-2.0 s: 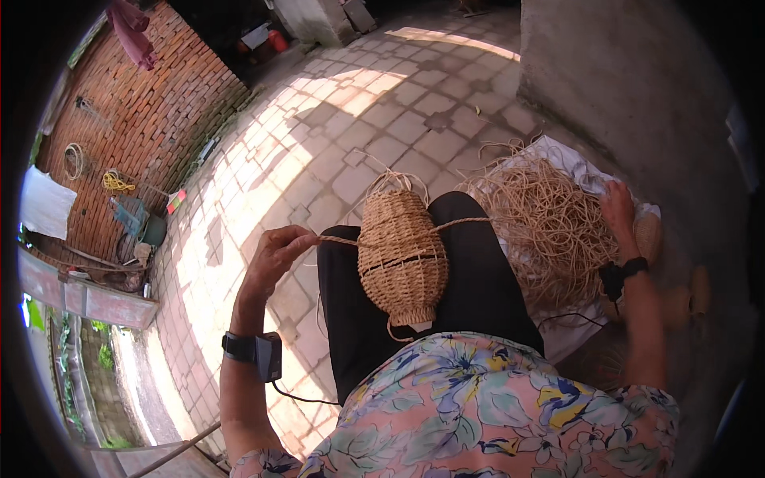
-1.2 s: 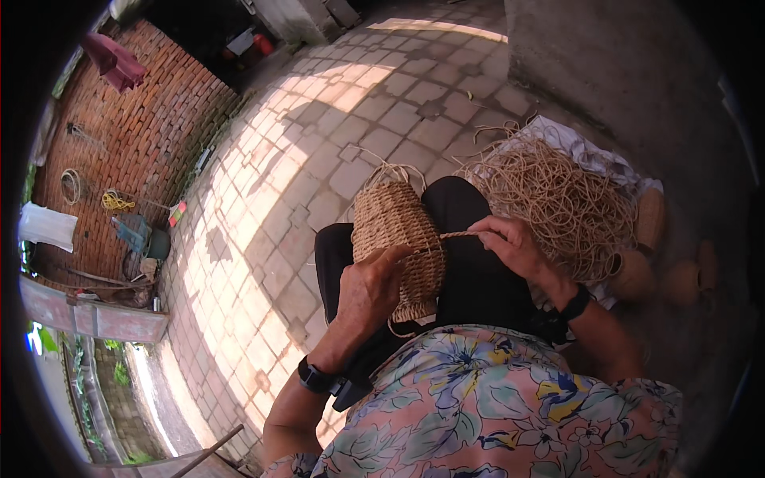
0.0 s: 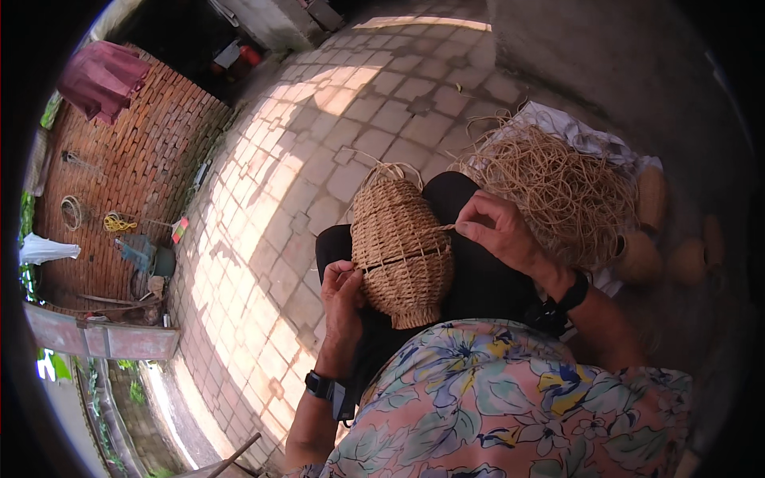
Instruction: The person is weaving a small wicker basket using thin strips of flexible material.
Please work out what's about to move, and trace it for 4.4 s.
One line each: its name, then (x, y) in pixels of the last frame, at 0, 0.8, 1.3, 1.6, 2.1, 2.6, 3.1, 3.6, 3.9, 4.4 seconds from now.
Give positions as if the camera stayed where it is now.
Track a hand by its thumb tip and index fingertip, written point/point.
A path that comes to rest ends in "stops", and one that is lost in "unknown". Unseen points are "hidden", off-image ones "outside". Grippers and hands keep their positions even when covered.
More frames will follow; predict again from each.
small woven wicker basket: (400, 252) (395, 253) (395, 249) (395, 249) (395, 250) (387, 253) (388, 245) (385, 245) (382, 243) (381, 250)
thin weaving strand: (443, 228) (443, 245) (431, 241) (425, 248) (439, 230) (439, 249) (429, 253) (426, 254) (421, 253) (418, 246)
left hand: (358, 271)/(350, 266) (343, 280)/(341, 282) (392, 268)/(392, 260) (392, 271)/(392, 262) (390, 269)/(390, 263) (367, 280)/(367, 273) (399, 271)/(400, 262) (401, 273)/(402, 264) (400, 271)/(403, 263) (405, 250)/(401, 250)
right hand: (461, 225)/(464, 224) (462, 241)/(469, 241) (447, 241)/(452, 237) (444, 244)/(448, 242) (459, 228)/(464, 226) (456, 246)/(463, 242) (446, 251)/(454, 246) (438, 255)/(444, 249) (432, 253)/(435, 247) (428, 253)/(426, 241)

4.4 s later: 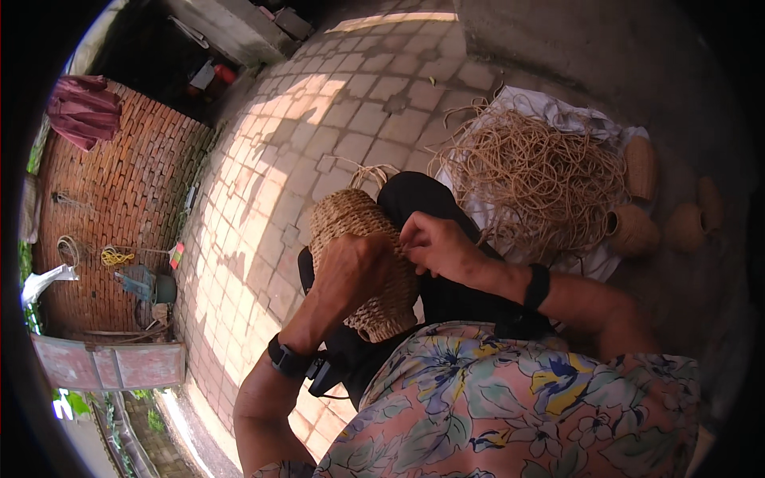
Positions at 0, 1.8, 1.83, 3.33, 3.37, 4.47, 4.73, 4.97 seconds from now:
thin weaving strand: (398, 249) (358, 259) (359, 259) (331, 273) (337, 270) (377, 248) (385, 248) (396, 242)
left hand: (386, 255)/(381, 255) (335, 267)/(331, 266) (335, 267)/(332, 267) (319, 283)/(317, 279) (324, 280)/(323, 276) (365, 255)/(362, 254) (367, 249)/(363, 246) (360, 251)/(359, 244)
right hand: (410, 254)/(406, 243) (398, 242)/(395, 241) (398, 243)/(395, 242) (344, 275)/(342, 272) (352, 273)/(348, 268) (383, 248)/(389, 255) (383, 239)/(387, 248) (384, 219)/(384, 218)

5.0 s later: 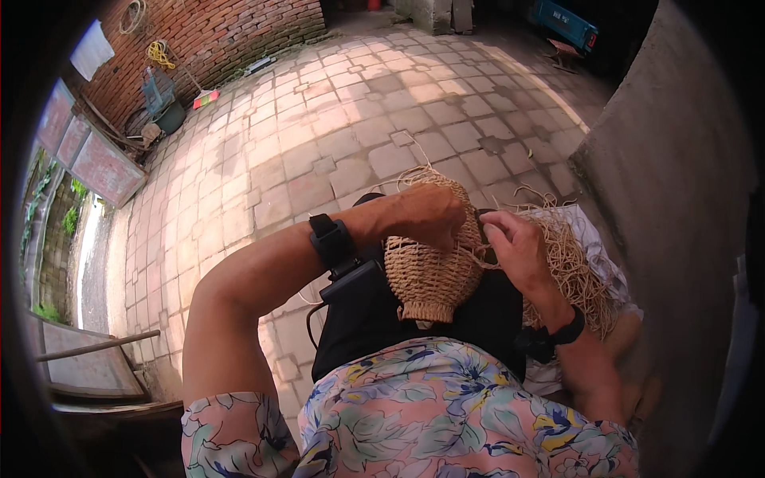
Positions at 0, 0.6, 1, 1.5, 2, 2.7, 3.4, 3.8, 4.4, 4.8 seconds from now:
thin weaving strand: (477, 255) (356, 231) (381, 208) (434, 226) (456, 259) (429, 242) (389, 237) (426, 246) (422, 248) (418, 249)
left hand: (442, 238)/(443, 231) (324, 228)/(323, 224) (363, 215)/(361, 206) (410, 224)/(409, 213) (411, 250)/(410, 246) (418, 248)/(421, 242) (375, 239)/(370, 237) (398, 253)/(400, 252) (405, 252)/(407, 246) (407, 253)/(412, 247)
right hand: (485, 231)/(483, 230) (460, 217)/(461, 211) (398, 219)/(389, 205) (453, 233)/(448, 229) (466, 242)/(468, 240) (438, 248)/(435, 234) (459, 230)/(460, 224) (448, 243)/(448, 243) (440, 247)/(439, 242) (426, 258)/(418, 244)

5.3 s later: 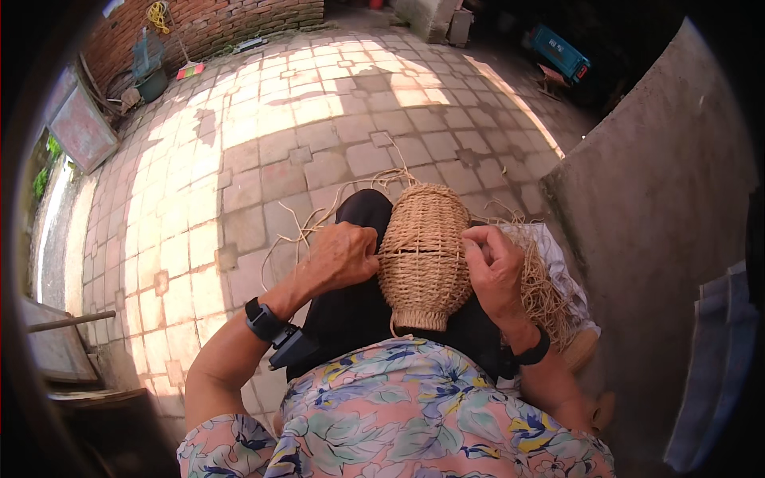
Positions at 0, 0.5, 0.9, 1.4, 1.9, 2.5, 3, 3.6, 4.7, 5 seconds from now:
thin weaving strand: (400, 252) (397, 251) (409, 243) (422, 243) (427, 236) (421, 237) (416, 240) (403, 235) (420, 234) (417, 237)
left hand: (370, 258)/(366, 253) (390, 250)/(396, 246) (402, 249)/(400, 246) (407, 244)/(402, 246) (414, 243)/(407, 244) (416, 242)/(410, 244) (413, 240)/(408, 244) (394, 225)/(394, 227) (398, 231)/(401, 234) (396, 234)/(401, 235)
right hand: (464, 245)/(464, 239) (419, 245)/(421, 240) (413, 235)/(425, 233) (434, 227)/(443, 234) (440, 233)/(449, 232) (424, 227)/(433, 236) (420, 237)/(425, 236) (415, 247)/(418, 235) (435, 221)/(444, 220) (429, 233)/(433, 227)

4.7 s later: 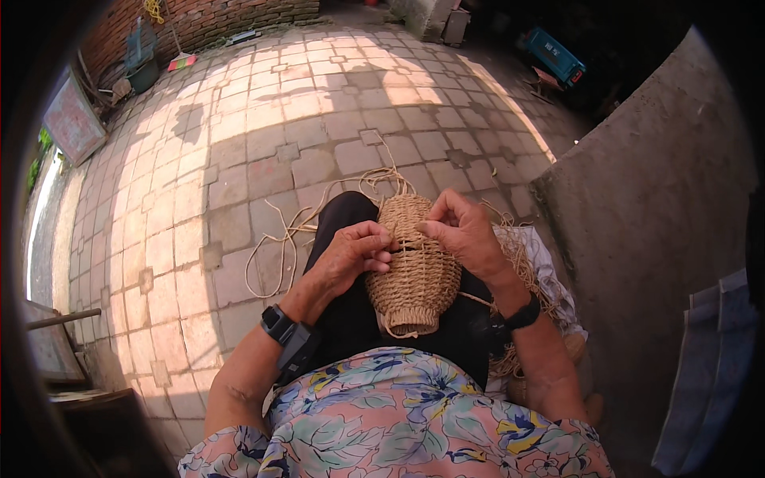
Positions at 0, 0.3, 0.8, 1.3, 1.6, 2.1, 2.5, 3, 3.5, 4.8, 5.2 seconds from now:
left hand: (386, 235)/(388, 238) (383, 238)/(388, 239) (386, 238)/(390, 241) (387, 238)/(389, 240) (387, 242)/(389, 239) (389, 238)/(391, 238) (394, 240)/(392, 236) (397, 242)/(393, 235) (393, 245)/(387, 237) (394, 244)/(391, 241) (397, 249)/(390, 248)
right hand: (425, 226)/(434, 225) (418, 238)/(423, 231) (412, 237)/(411, 233) (410, 246)/(408, 241) (405, 244)/(404, 238) (407, 240)/(407, 229) (400, 226)/(408, 230) (403, 221)/(407, 231) (413, 242)/(412, 227) (409, 243)/(409, 246) (402, 247)/(407, 245)

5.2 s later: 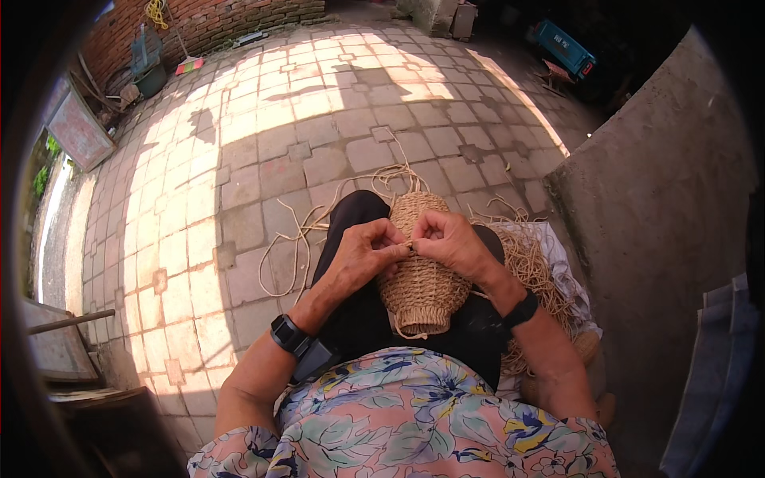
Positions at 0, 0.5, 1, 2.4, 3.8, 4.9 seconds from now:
thin weaving strand: (410, 245) (409, 242) (406, 243) (417, 238) (461, 250) (468, 257)
left hand: (407, 248)/(400, 247) (404, 246)/(399, 247) (403, 243)/(402, 240) (410, 240)/(410, 240) (408, 254)/(401, 250) (411, 255)/(416, 249)
right hand: (412, 246)/(417, 243) (413, 244)/(419, 238) (413, 247)/(419, 242) (426, 230)/(431, 226) (470, 254)/(475, 244) (477, 264)/(481, 264)

